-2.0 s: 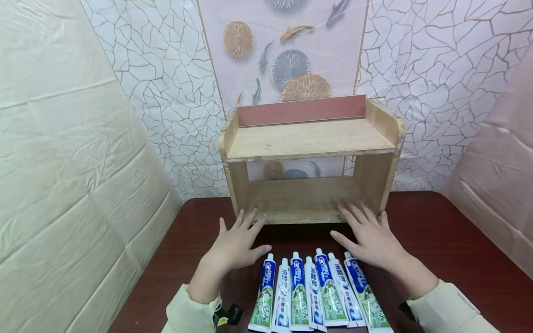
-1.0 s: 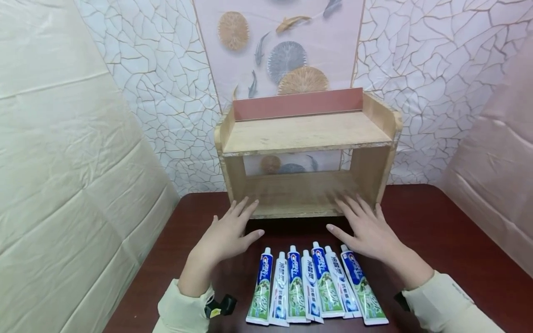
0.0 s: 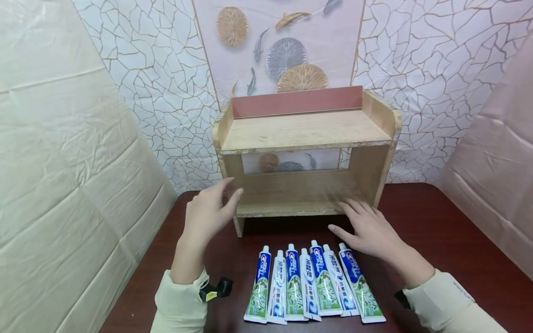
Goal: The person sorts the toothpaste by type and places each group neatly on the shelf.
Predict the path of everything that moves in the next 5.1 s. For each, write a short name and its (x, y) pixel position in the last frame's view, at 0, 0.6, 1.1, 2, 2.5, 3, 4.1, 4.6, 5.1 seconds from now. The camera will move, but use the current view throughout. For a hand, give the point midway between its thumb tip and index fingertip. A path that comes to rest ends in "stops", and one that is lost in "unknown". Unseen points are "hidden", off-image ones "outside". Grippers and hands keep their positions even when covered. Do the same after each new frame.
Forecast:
blue and green Crest toothpaste tube: (357, 283) (357, 283) (357, 283) (356, 283) (357, 282) (356, 282) (350, 267) (349, 262) (348, 261)
left hand: (244, 184) (230, 170) (234, 171) (233, 175) stops
right hand: (337, 213) (339, 229) (348, 246) (350, 264) (350, 264) (349, 265) (344, 250) (343, 243) (343, 241)

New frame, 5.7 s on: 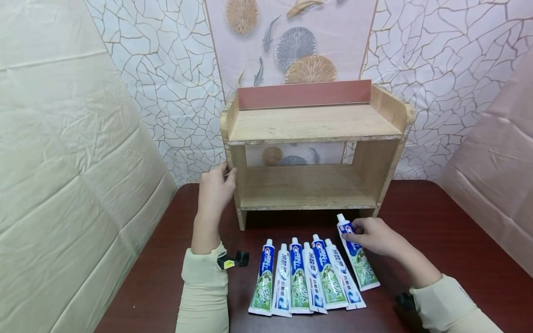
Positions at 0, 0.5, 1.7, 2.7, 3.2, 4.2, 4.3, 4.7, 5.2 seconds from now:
blue and green Crest toothpaste tube: (355, 252) (353, 247) (351, 240) (350, 233) (350, 230) (350, 221) (350, 219) (352, 213) (356, 202)
right hand: (350, 234) (349, 231) (349, 225) (349, 219) (348, 215) (346, 205) (346, 203) (348, 198) (355, 186)

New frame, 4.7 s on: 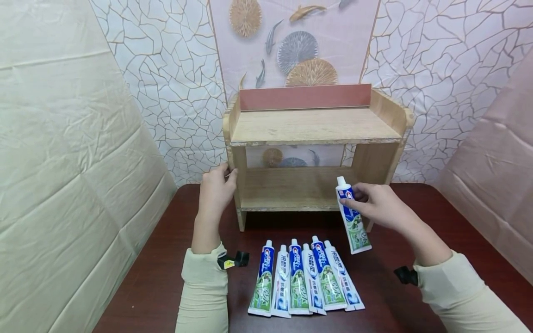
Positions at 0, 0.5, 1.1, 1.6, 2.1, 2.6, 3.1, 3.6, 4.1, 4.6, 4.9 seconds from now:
blue and green Crest toothpaste tube: (351, 215) (356, 204) (360, 196) (362, 190) (363, 185) (363, 177) (364, 170) (365, 164) (362, 156) (361, 151) (362, 147)
right hand: (348, 200) (355, 188) (359, 178) (361, 173) (361, 168) (362, 160) (362, 153) (364, 148) (362, 139) (361, 134) (362, 129)

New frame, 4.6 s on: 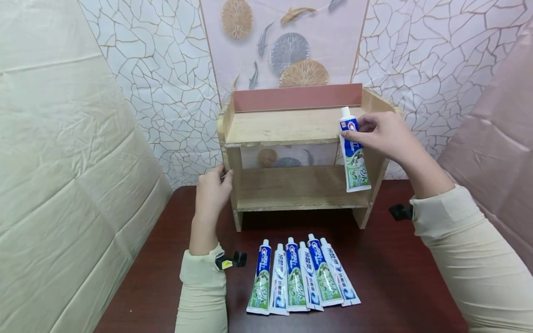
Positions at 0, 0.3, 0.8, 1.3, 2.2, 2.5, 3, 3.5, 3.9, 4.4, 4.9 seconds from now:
blue and green Crest toothpaste tube: (353, 150) (353, 146) (353, 141) (351, 135) (350, 128) (350, 127) (350, 126) (347, 123) (345, 121) (342, 118) (340, 119)
right hand: (352, 133) (353, 128) (351, 124) (350, 118) (349, 111) (349, 110) (349, 108) (346, 105) (344, 105) (341, 103) (339, 104)

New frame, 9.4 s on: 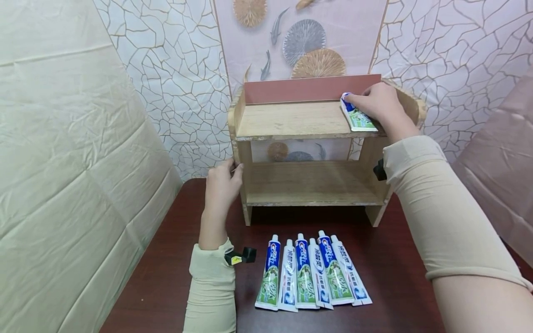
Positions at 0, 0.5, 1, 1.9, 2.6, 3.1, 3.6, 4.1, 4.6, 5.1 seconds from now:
right hand: (358, 102) (363, 98) (367, 98) (378, 97) (384, 101) (382, 104) (382, 108) (381, 113) (387, 122) (389, 132)

